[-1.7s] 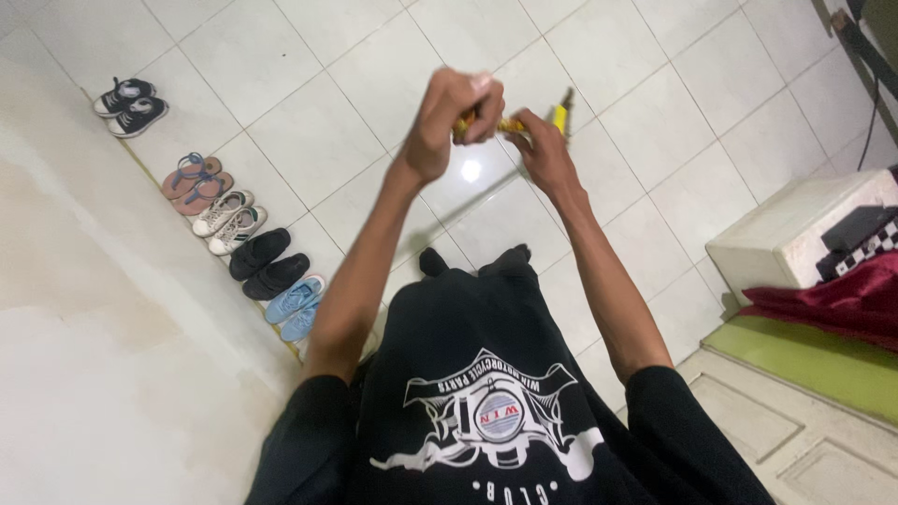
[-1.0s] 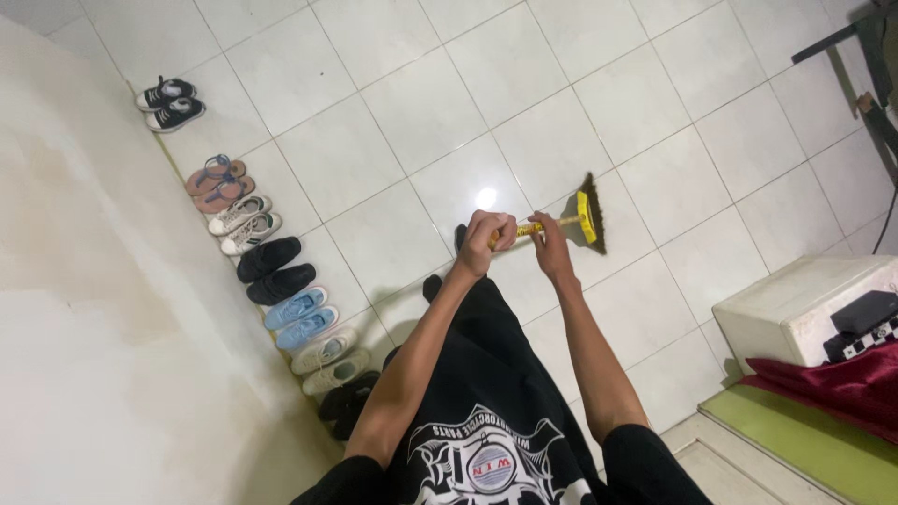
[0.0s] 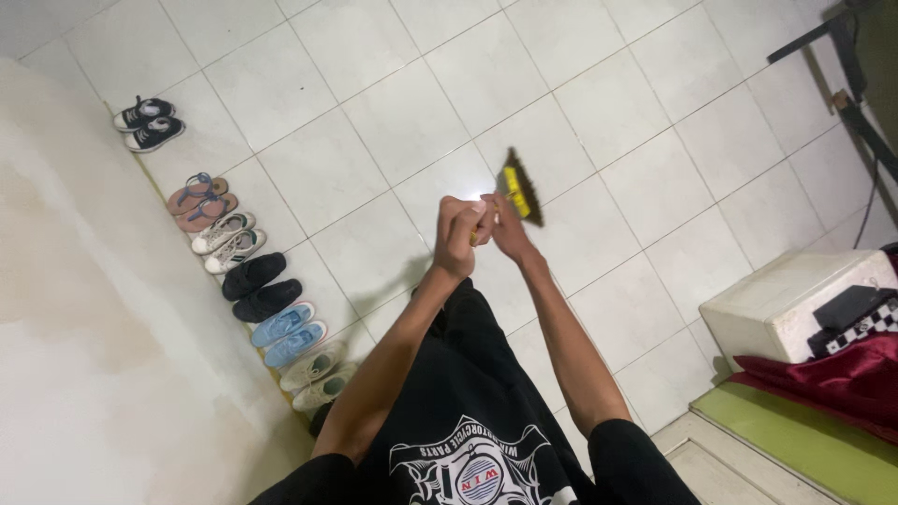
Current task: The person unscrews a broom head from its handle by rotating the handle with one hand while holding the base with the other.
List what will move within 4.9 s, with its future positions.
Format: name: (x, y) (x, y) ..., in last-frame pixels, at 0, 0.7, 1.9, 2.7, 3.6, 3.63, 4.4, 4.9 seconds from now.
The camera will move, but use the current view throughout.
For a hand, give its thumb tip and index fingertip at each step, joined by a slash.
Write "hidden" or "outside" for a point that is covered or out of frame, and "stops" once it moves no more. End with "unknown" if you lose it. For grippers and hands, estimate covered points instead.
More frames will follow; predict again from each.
yellow broom with patterned handle: (505, 205) (512, 191) (563, 88) (574, 46) (582, 29) (582, 30) (561, 69) (585, 67)
left hand: (477, 206)/(466, 241) (448, 208)/(445, 239) (567, 35)/(559, 90) outside/(588, 43) outside/(583, 47) outside/(583, 45) outside/(577, 53) (592, 14)/(603, 65)
right hand: (483, 218)/(484, 197) (497, 203)/(497, 193) (528, 131)/(511, 109) (540, 83)/(533, 72) (546, 67)/(536, 53) (544, 67)/(535, 57) (517, 121)/(514, 112) (554, 102)/(542, 91)

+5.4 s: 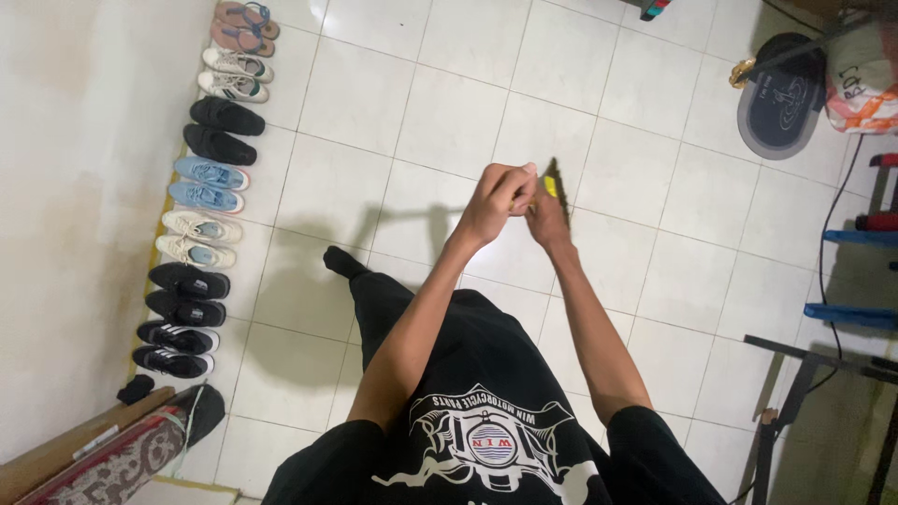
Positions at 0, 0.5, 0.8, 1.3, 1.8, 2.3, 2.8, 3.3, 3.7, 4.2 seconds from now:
yellow broom with patterned handle: (547, 189) (506, 203) (502, 238) (494, 298) (539, 299) (585, 217) (614, 99) (617, 79) (621, 80) (626, 132)
left hand: (529, 167)/(507, 204) (482, 165)/(468, 207) (486, 190)/(472, 231) (398, 335)/(396, 365) (439, 391)/(448, 399) (493, 308)/(503, 319) (590, 194)/(600, 195) (605, 137)/(614, 135) (624, 132)/(636, 138) (645, 194)/(657, 203)
right hand: (525, 206)/(528, 185) (480, 212)/(479, 191) (469, 224)/(469, 215) (469, 290)/(474, 278) (506, 280)/(518, 280) (541, 221)/(554, 219) (583, 137)/(589, 133) (587, 116)/(591, 110) (591, 119)/(595, 112) (591, 167)/(591, 164)

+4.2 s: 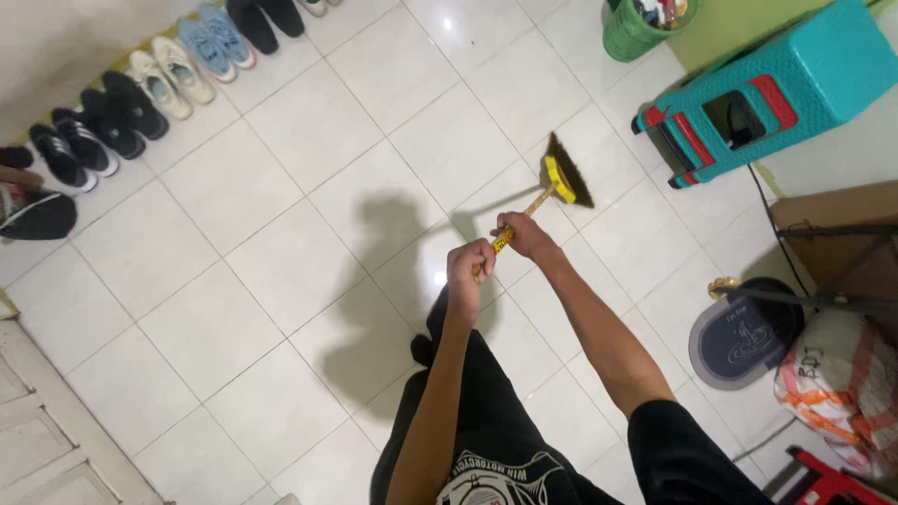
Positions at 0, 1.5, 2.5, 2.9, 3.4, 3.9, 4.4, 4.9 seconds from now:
yellow broom with patterned handle: (530, 210) (503, 283) (476, 282) (443, 330) (459, 355) (462, 285) (438, 297) (343, 320)
left hand: (477, 256)/(484, 273) (438, 301)/(439, 324) (516, 349)/(501, 371) (499, 381)/(481, 397) (397, 406)/(395, 431) (402, 318)/(395, 348) (372, 260)/(362, 290) (268, 263)/(267, 293)
right hand: (504, 237)/(505, 234) (482, 278)/(490, 264) (480, 291)/(477, 291) (460, 308)/(462, 312) (449, 336)/(449, 328) (449, 287)/(443, 273) (442, 261)/(445, 256) (372, 272)/(374, 265)

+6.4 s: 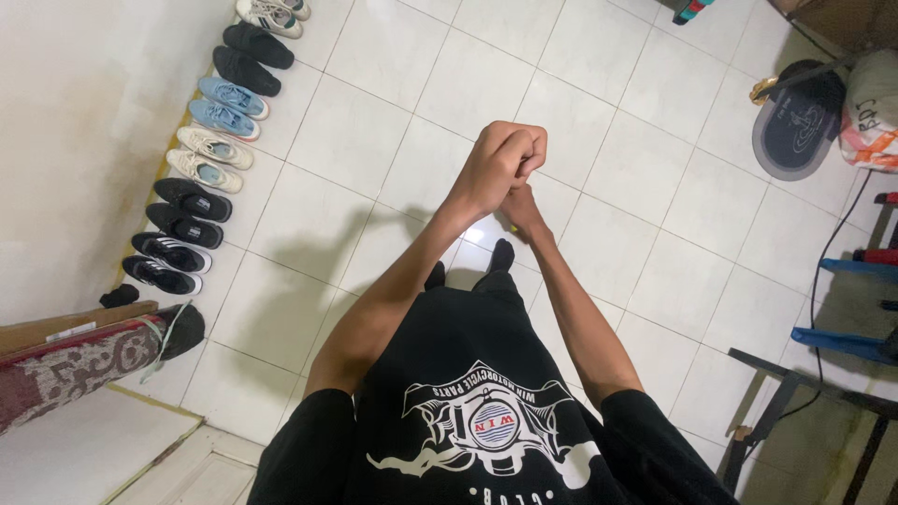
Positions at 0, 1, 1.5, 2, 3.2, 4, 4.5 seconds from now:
yellow broom with patterned handle: (514, 224) (534, 204) (535, 232) (478, 165) (496, 213) (600, 202) (696, 169)
left hand: (526, 145)/(515, 174) (523, 163)/(512, 187) (575, 164)/(553, 189) (583, 134)/(558, 162) (564, 132)/(550, 160) (541, 147)/(533, 167) (667, 131)/(664, 147)
right hand: (490, 192)/(487, 188) (515, 208)/(527, 205) (518, 196)/(522, 183) (488, 172)/(488, 160) (491, 175)/(490, 166) (564, 201)/(579, 199) (643, 179)/(653, 176)

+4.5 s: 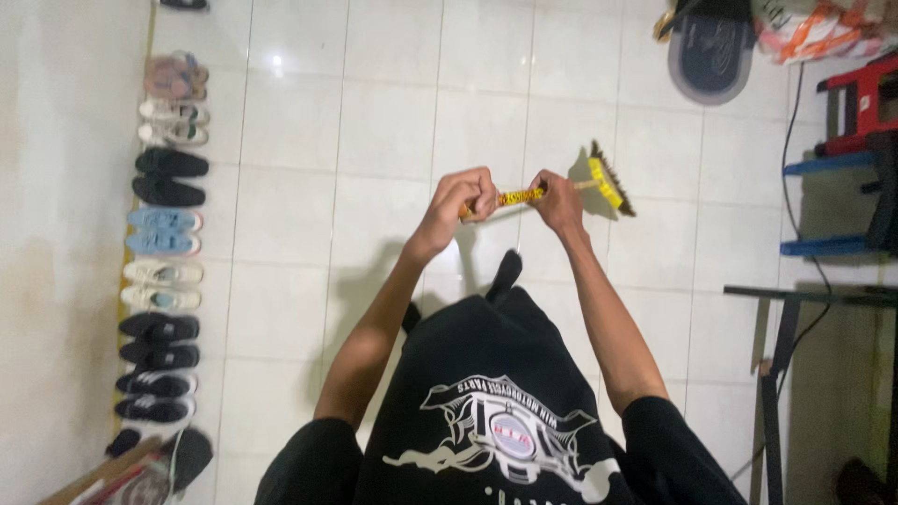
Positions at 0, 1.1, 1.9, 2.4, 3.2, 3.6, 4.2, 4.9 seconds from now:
yellow broom with patterned handle: (550, 191) outside outside outside outside outside stops
left hand: (475, 190)/(478, 206) outside outside outside outside outside outside outside
right hand: (528, 199)/(536, 193) (651, 32)/(647, 28) outside outside outside outside outside outside

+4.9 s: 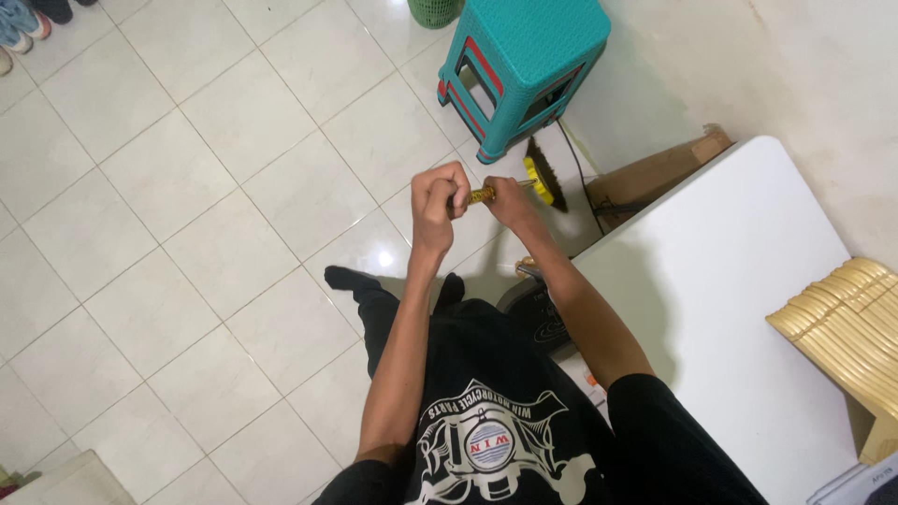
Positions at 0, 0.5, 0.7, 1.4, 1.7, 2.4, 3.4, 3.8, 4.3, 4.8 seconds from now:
yellow broom with patterned handle: (504, 189) (478, 206) (473, 211) (505, 205) (489, 224) (448, 289) (509, 231) (488, 258) (448, 300) (430, 327)
left hand: (449, 185)/(457, 205) (416, 194)/(427, 213) (407, 205)/(417, 223) (459, 247)/(464, 266) (442, 271)/(448, 291) (364, 344)/(376, 361) (449, 287)/(458, 307) (428, 317)/(438, 337) (369, 371)/(384, 389) (357, 404)/(368, 424)
right hand: (486, 199)/(486, 193) (458, 212)/(462, 207) (458, 214)/(460, 210) (482, 214)/(494, 212) (476, 231)/(477, 228) (445, 273)/(448, 270) (484, 239)/(494, 237) (461, 262)/(475, 259) (427, 294)/(441, 294) (413, 309)/(424, 308)

